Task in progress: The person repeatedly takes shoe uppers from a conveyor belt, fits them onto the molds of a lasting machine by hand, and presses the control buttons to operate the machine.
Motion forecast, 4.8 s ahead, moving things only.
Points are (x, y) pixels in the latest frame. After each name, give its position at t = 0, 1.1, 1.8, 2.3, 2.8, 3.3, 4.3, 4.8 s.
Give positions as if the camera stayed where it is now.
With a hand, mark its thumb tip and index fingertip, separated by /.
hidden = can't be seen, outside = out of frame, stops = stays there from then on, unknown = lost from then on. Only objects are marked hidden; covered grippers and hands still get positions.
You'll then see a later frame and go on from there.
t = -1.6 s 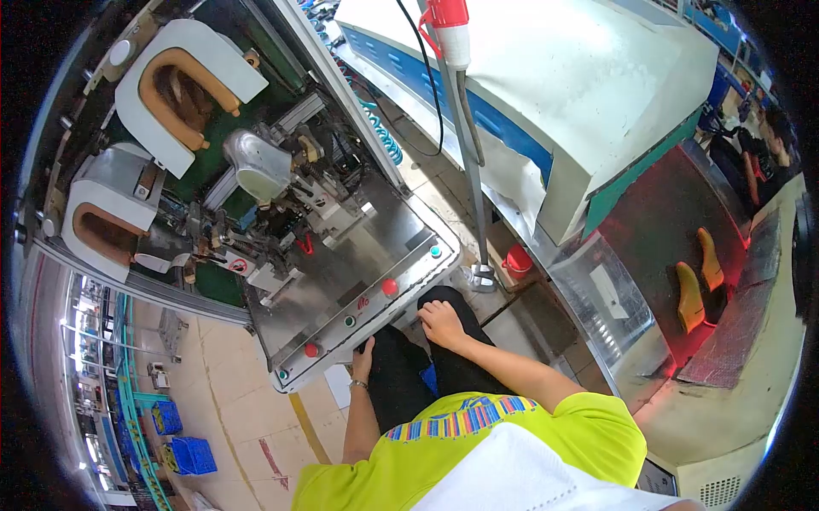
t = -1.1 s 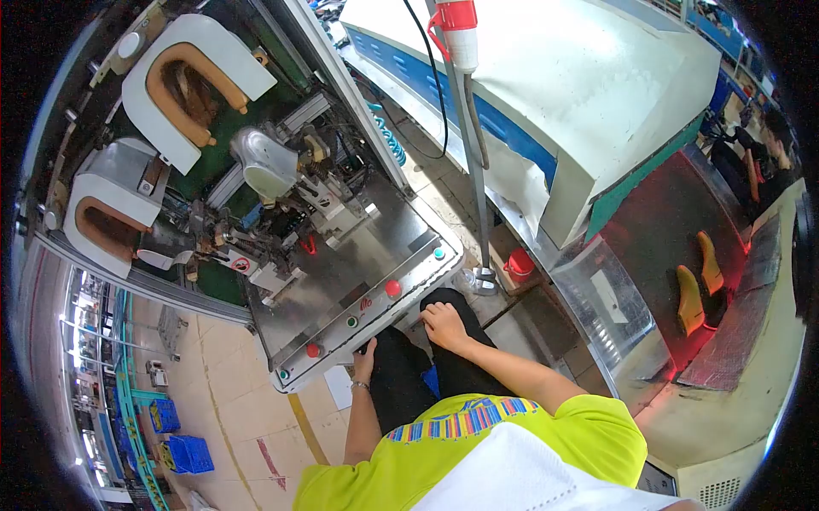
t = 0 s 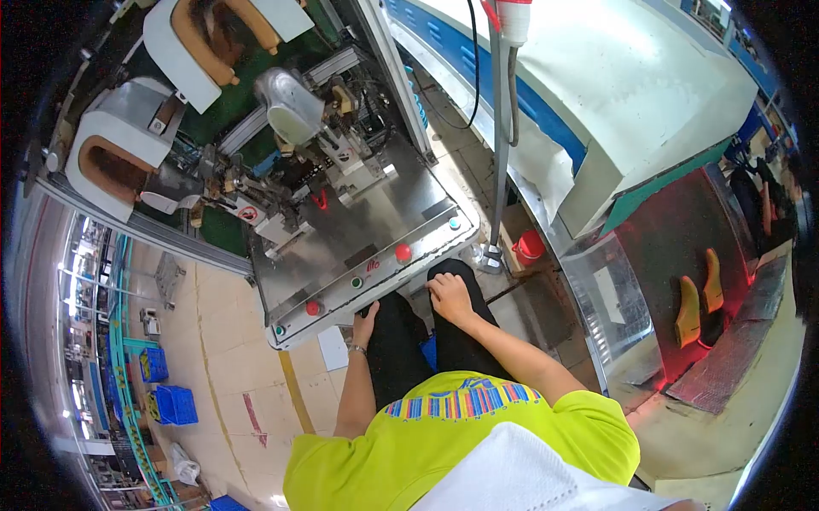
left hand: (376, 303)/(360, 303) (358, 304)/(360, 305) (301, 358)/(315, 344) (287, 345)/(300, 340) (355, 331)/(363, 329) stops

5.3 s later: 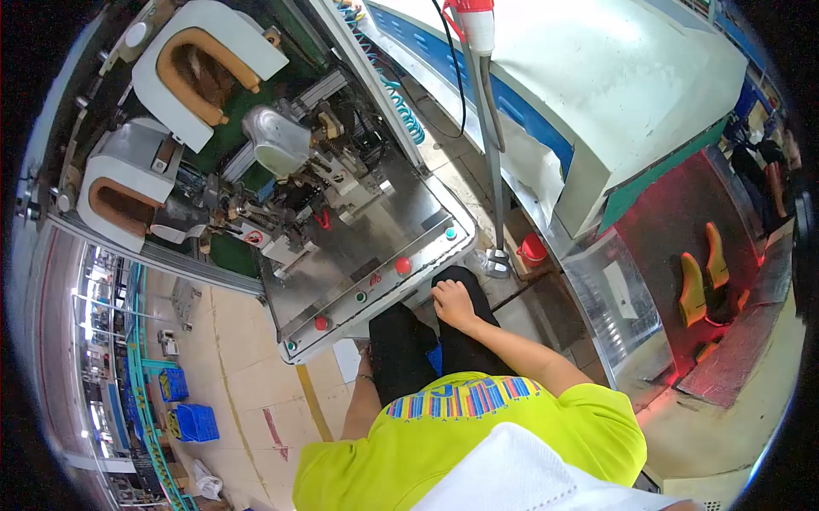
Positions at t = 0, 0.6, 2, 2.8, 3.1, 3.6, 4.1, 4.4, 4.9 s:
black leather shoe upper: (719, 304) (719, 304) (719, 304) (719, 304) (707, 231) (690, 244) (443, 343) (456, 332) (447, 342)
left hand: (366, 341)/(378, 341) (367, 340)/(379, 340) (339, 361)/(352, 352) (315, 333)/(325, 329) (315, 337)/(326, 330) (317, 337)/(330, 332) (429, 303)/(445, 273) (403, 328)/(418, 313) (408, 348)/(423, 347)

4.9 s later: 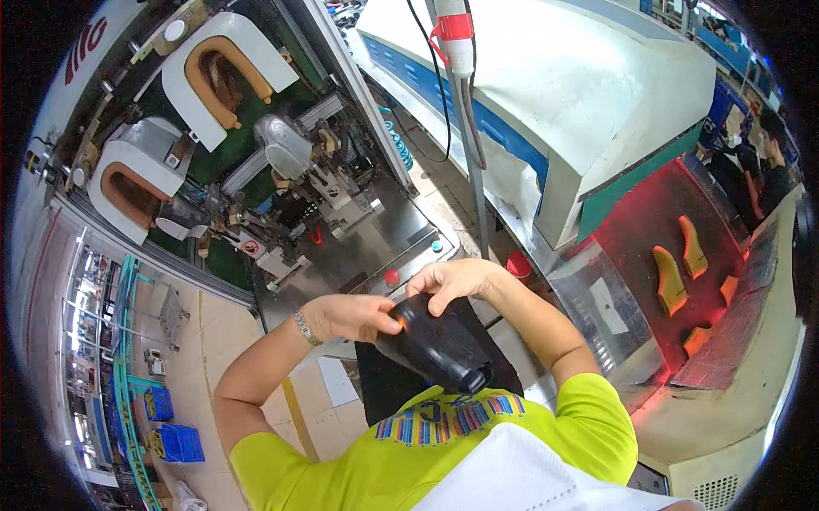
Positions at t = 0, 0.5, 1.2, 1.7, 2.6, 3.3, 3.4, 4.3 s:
black leather shoe upper: (435, 342) (406, 372) (314, 302) (204, 329) (173, 314) (249, 163) (252, 162) (213, 176)
left hand: (397, 326)/(412, 330) (374, 355)/(394, 343) (323, 236)/(343, 221) (297, 257)/(321, 254) (248, 299)/(255, 294) (241, 148)/(240, 146) (245, 145)/(244, 145) (305, 205)/(283, 171)
right hand: (433, 316)/(419, 312) (421, 325)/(415, 323) (371, 221)/(353, 221) (328, 226)/(323, 227) (284, 270)/(302, 265) (283, 106)/(282, 112) (287, 105)/(285, 112) (330, 191)/(328, 184)

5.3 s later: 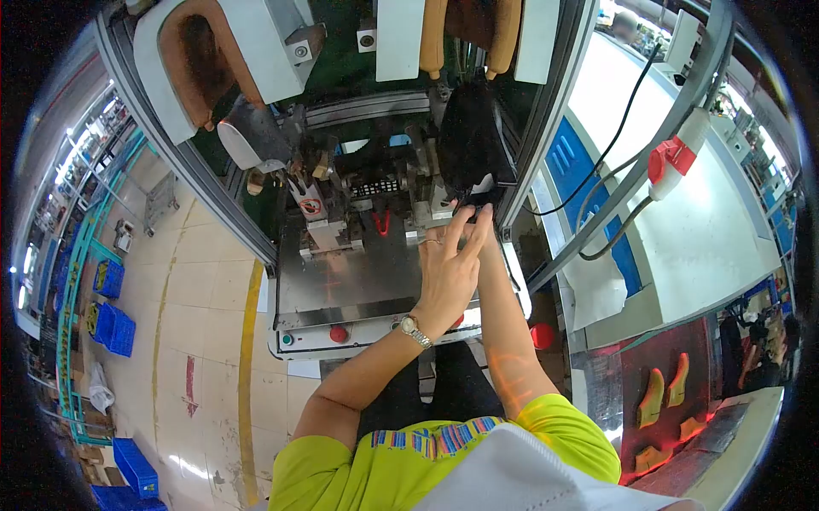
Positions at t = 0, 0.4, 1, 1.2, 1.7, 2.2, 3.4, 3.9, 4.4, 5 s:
black leather shoe upper: (475, 147) (472, 147) (463, 129) stops
left hand: (464, 254)/(486, 211) (479, 263)/(493, 217) (412, 360)/(410, 340) (411, 374)/(410, 357) (402, 380)/(401, 367) (397, 377)/(395, 359) (390, 378)/(392, 374) (386, 375)/(382, 362) (372, 369)/(338, 353) (362, 361)/(343, 356)
right hand: (479, 188)/(462, 183) (468, 200)/(454, 198) (509, 302)/(532, 298) (511, 304)/(538, 302) (534, 302)/(519, 308) (535, 302)/(524, 309) stops

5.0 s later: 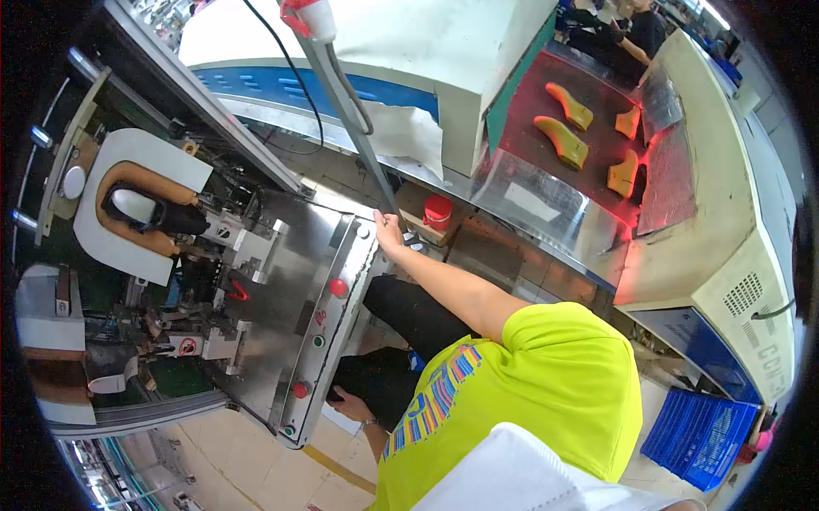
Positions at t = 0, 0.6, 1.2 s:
left hand: (334, 387)/(325, 397) (313, 426)/(312, 417) (295, 422)/(303, 406)
right hand: (376, 210)/(386, 217) (502, 223)/(503, 215) (624, 186)/(618, 188)

